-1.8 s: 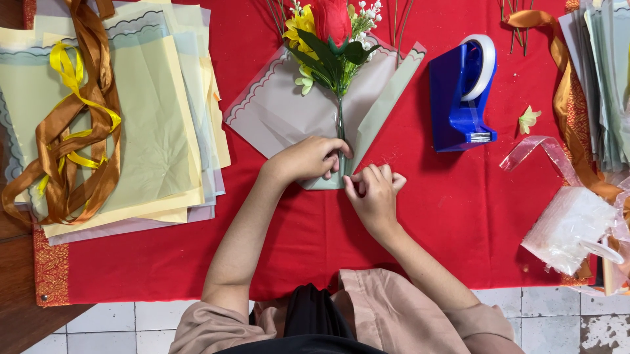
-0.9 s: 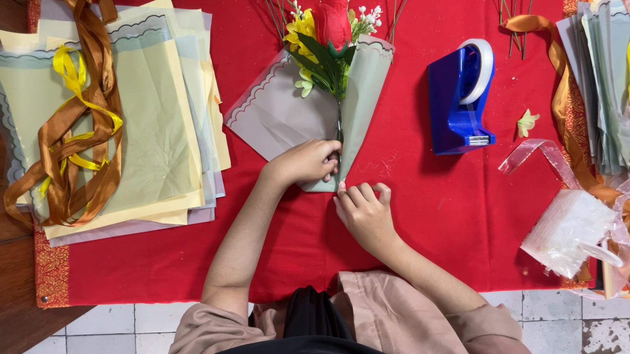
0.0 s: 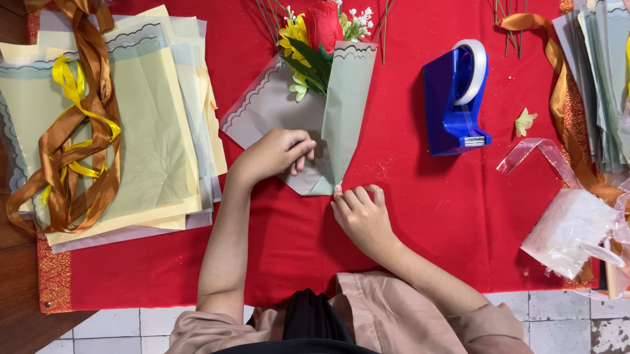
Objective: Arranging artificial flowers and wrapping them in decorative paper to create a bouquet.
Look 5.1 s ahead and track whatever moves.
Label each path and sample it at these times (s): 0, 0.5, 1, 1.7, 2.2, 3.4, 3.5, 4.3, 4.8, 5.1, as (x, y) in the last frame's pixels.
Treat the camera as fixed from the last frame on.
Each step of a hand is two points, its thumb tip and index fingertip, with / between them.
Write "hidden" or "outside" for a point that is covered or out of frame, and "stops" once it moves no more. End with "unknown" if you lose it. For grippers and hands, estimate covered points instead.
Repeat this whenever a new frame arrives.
left hand: (308, 144)/(307, 158) (336, 185)/(326, 186) (335, 184)/(328, 186) (337, 183)/(328, 187) (337, 182)/(327, 184) (334, 184)/(327, 185) (334, 185)/(327, 185) (333, 180)/(328, 182) (332, 178)/(329, 183) (332, 178)/(331, 187)
right hand: (333, 201)/(337, 192) (335, 201)/(338, 191) (372, 171)/(371, 150) (401, 70)/(393, 42) (376, 34)/(370, 38) (385, 207)/(377, 199) (366, 194)/(361, 177) (343, 196)/(345, 190) (336, 193)/(345, 191) (337, 191)/(345, 190)

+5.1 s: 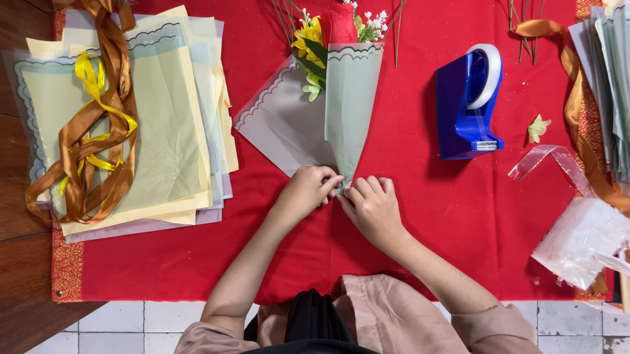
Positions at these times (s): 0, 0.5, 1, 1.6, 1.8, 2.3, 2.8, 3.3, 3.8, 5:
piece of clear tape: hidden hidden hidden hidden hidden hidden hidden hidden (490, 124) (487, 158)
left hand: (338, 181)/(336, 189) (320, 66)/(319, 60) (332, 48)/(339, 48) (321, 159)/(331, 153) (330, 183)/(346, 180) (331, 182)/(344, 181) (325, 188)/(346, 183) (341, 190)/(351, 183) stops
right hand: (342, 194)/(350, 193) (340, 192)/(347, 190) (343, 193)/(348, 187) (341, 191)/(348, 188) (344, 192)/(351, 190) (350, 192)/(354, 190) (383, 158)/(374, 144) (489, 129)/(482, 131) (494, 129)/(495, 133) (491, 157)/(491, 162)

